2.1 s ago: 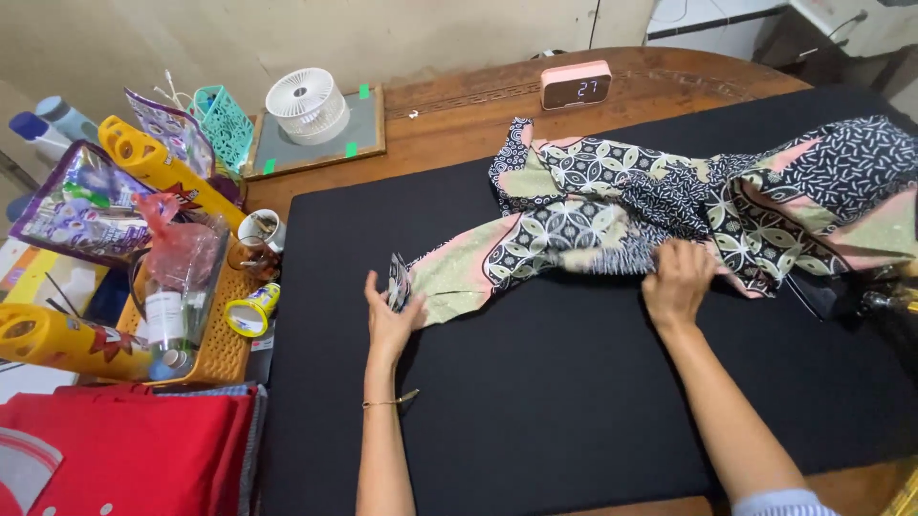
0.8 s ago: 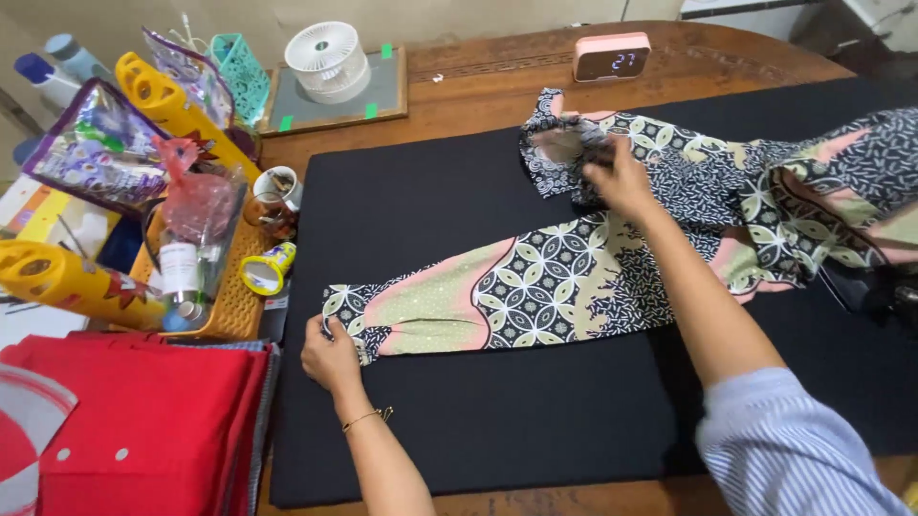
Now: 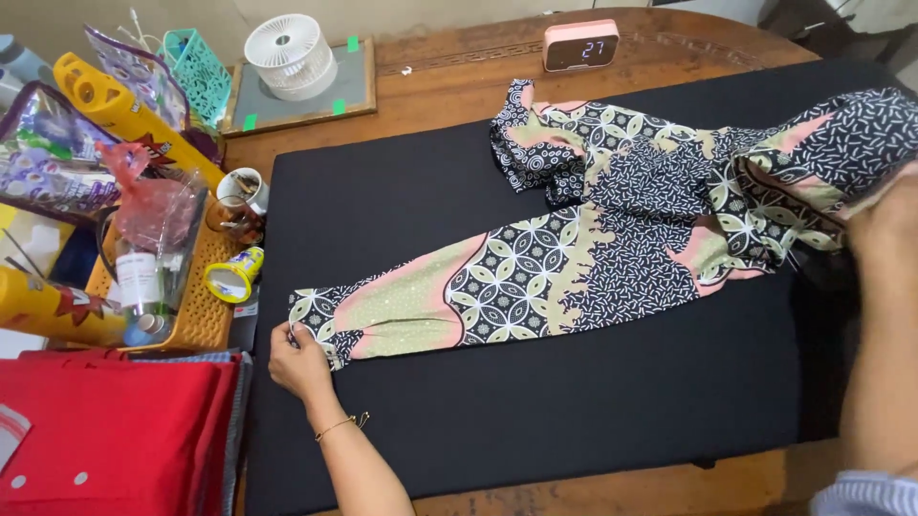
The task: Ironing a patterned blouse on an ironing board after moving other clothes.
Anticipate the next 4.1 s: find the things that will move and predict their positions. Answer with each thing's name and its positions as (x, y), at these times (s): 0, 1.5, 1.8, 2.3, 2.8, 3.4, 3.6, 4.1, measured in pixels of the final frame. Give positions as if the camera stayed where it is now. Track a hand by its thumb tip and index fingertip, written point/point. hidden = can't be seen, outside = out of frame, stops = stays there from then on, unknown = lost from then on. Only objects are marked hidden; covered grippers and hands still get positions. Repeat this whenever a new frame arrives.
patterned batik blouse: (653, 193) (637, 212) (631, 211) (630, 215) (626, 210) stops
black iron with wooden handle: (829, 268) (793, 339) (690, 376) (572, 309) (387, 309) (379, 304) (380, 307) (363, 299)
left hand: (299, 325)/(294, 326) (300, 323)/(295, 325) (298, 323)/(295, 325) (299, 323)/(294, 326) (296, 328)/(288, 327) (305, 334)/(309, 331) (311, 330)/(306, 344) (313, 342)/(291, 342)
right hand: (866, 196)/(888, 186) (791, 311)/(796, 283) (692, 371)/(673, 325) (557, 287)/(555, 270) (361, 297)/(358, 291) (345, 286)/(346, 282) (352, 298)/(349, 289) (332, 280)/(331, 274)

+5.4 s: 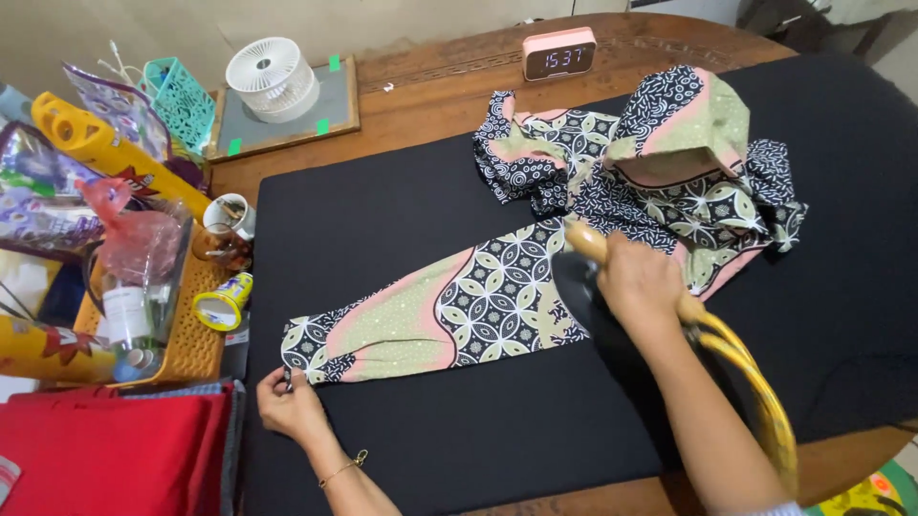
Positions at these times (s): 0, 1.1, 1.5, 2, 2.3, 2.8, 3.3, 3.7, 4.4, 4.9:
patterned batik blouse: (620, 212) (622, 205) (621, 210) (622, 213) (619, 212) (622, 211) (617, 217) (619, 223) (493, 277) (489, 303)
black iron with wooden handle: (617, 290) (586, 277) (538, 263) (541, 277) (620, 359) (837, 307) (874, 274) stops
left hand: (297, 372)/(284, 372) (296, 369)/(284, 369) (296, 371)/(283, 370) (296, 369)/(286, 369) (296, 370)/(284, 371) (299, 372)/(288, 371) (431, 368)/(382, 353) (538, 325)/(550, 314) (346, 333)/(350, 319) (301, 230)/(306, 242)
right hand: (609, 265)/(617, 257) (580, 252)/(582, 237) (523, 240)/(527, 226) (526, 249)/(526, 237) (609, 345)/(603, 322) (849, 269)/(865, 260) (797, 253)/(784, 223) (699, 270)/(690, 254) (562, 297)/(558, 260) (476, 478)/(462, 470)

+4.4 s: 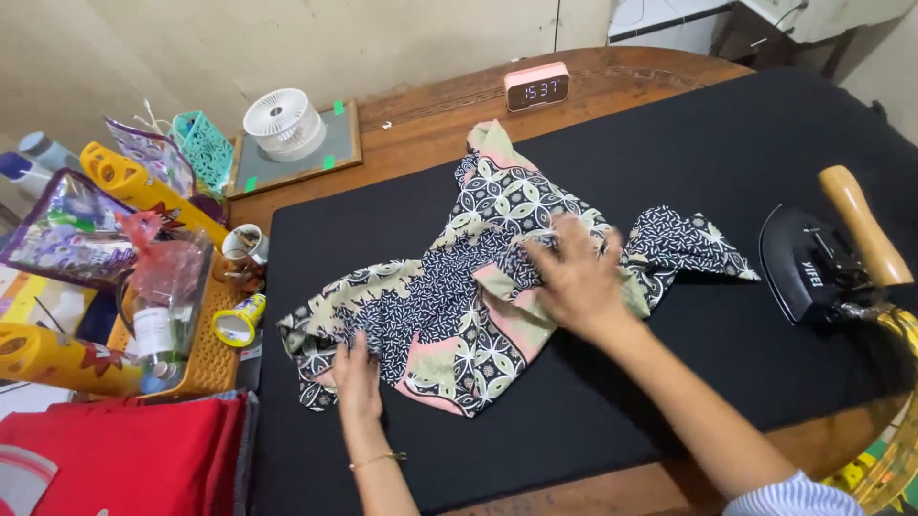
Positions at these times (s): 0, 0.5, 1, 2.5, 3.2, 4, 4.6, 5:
patterned batik blouse: (480, 280) (476, 301) (414, 313) (431, 288) (497, 313) (499, 301) (493, 309) (530, 280)
left hand: (348, 336)/(353, 325) (307, 242)/(311, 252) (226, 221)/(235, 229) (192, 255)/(201, 256) (253, 254)/(261, 259) (281, 233)/(284, 246) (275, 234)/(281, 240) (362, 188)/(360, 191)
right hand: (536, 286)/(527, 251) (466, 455)/(454, 449) (524, 325)/(511, 311) (639, 223)/(606, 199) (675, 191)/(676, 187) (747, 167)/(773, 149) (603, 185)/(607, 191) (671, 128)/(698, 115)

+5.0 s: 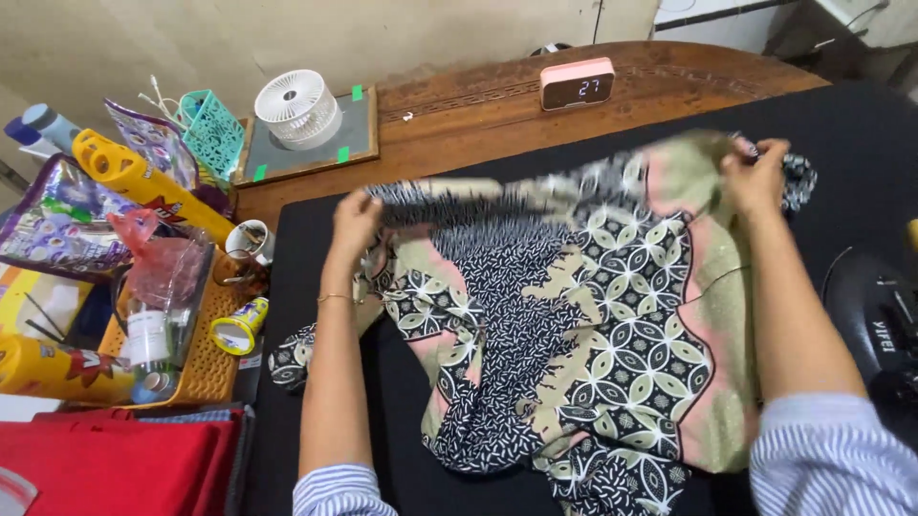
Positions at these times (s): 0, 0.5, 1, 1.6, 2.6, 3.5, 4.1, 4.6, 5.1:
patterned batik blouse: (552, 308) (553, 312) (545, 318) (548, 323) (553, 324) (545, 334) (559, 342) stops
left hand: (376, 200)/(374, 203) (354, 266)/(345, 266) (386, 267)/(377, 289) (342, 298)/(359, 310) (356, 407)/(364, 425) (365, 405)/(362, 427) (352, 418)/(352, 420) (345, 346)/(325, 338) (363, 299)/(341, 291)
right hand: (731, 154)/(764, 141) (672, 244)/(688, 230) (583, 289)/(582, 287) (481, 480)/(464, 451) outside/(570, 500) (840, 421)/(865, 422) outside (844, 341)/(866, 325) (798, 458)/(848, 443)

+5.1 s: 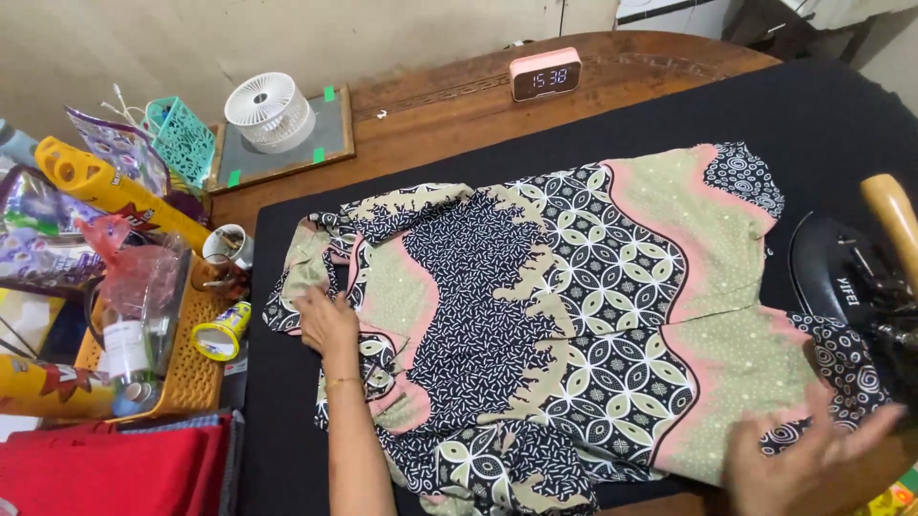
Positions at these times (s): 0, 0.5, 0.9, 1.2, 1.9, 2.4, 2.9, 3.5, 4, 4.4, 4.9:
left hand: (343, 296)/(320, 289) (291, 251)/(281, 252) (329, 214)/(333, 226) (358, 240)/(342, 244) (342, 269)/(332, 272) (358, 231)/(347, 231) (365, 249)/(340, 234) (401, 285)/(372, 268) stops
right hand: (763, 419)/(807, 400) (732, 267)/(737, 252) (751, 251)/(764, 241) (753, 236)/(765, 242) (795, 189)/(797, 185) (681, 190)/(679, 170) (637, 173)/(644, 145) (704, 196)/(748, 171) (770, 215)/(777, 201) (656, 212)/(655, 197) (699, 221)/(711, 214)

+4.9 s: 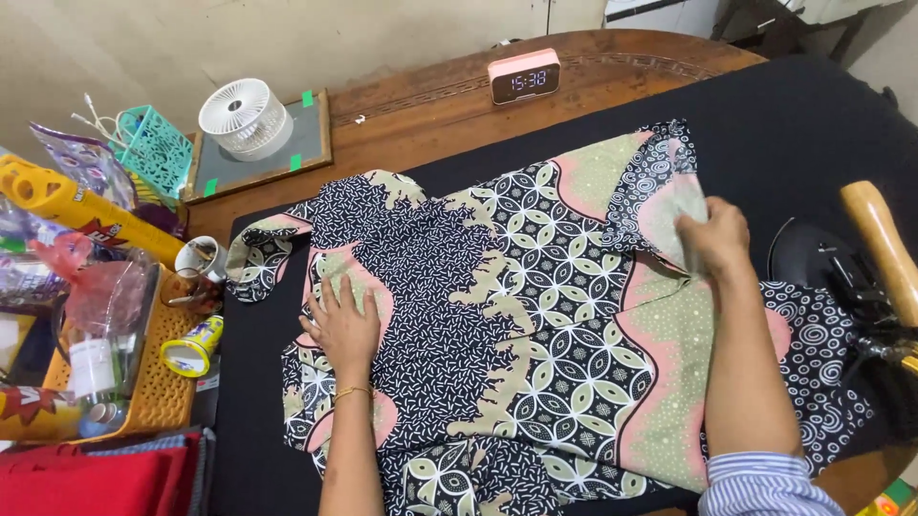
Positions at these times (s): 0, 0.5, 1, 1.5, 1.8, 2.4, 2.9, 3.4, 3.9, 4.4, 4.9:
black iron with wooden handle: (841, 264) (841, 264) (841, 264) (841, 264) (841, 264) (841, 264) (841, 264) (841, 264) (841, 264) (847, 266) (889, 250)
right hand: (679, 221)/(691, 213) (700, 209)/(705, 185) (746, 221)/(768, 195) (732, 173)/(752, 156) (694, 166)/(710, 159) (576, 268)/(585, 229) (651, 209)/(666, 177) (524, 266)/(519, 232) (666, 186)/(679, 164) (836, 217)/(886, 226) (874, 189)/(913, 201)

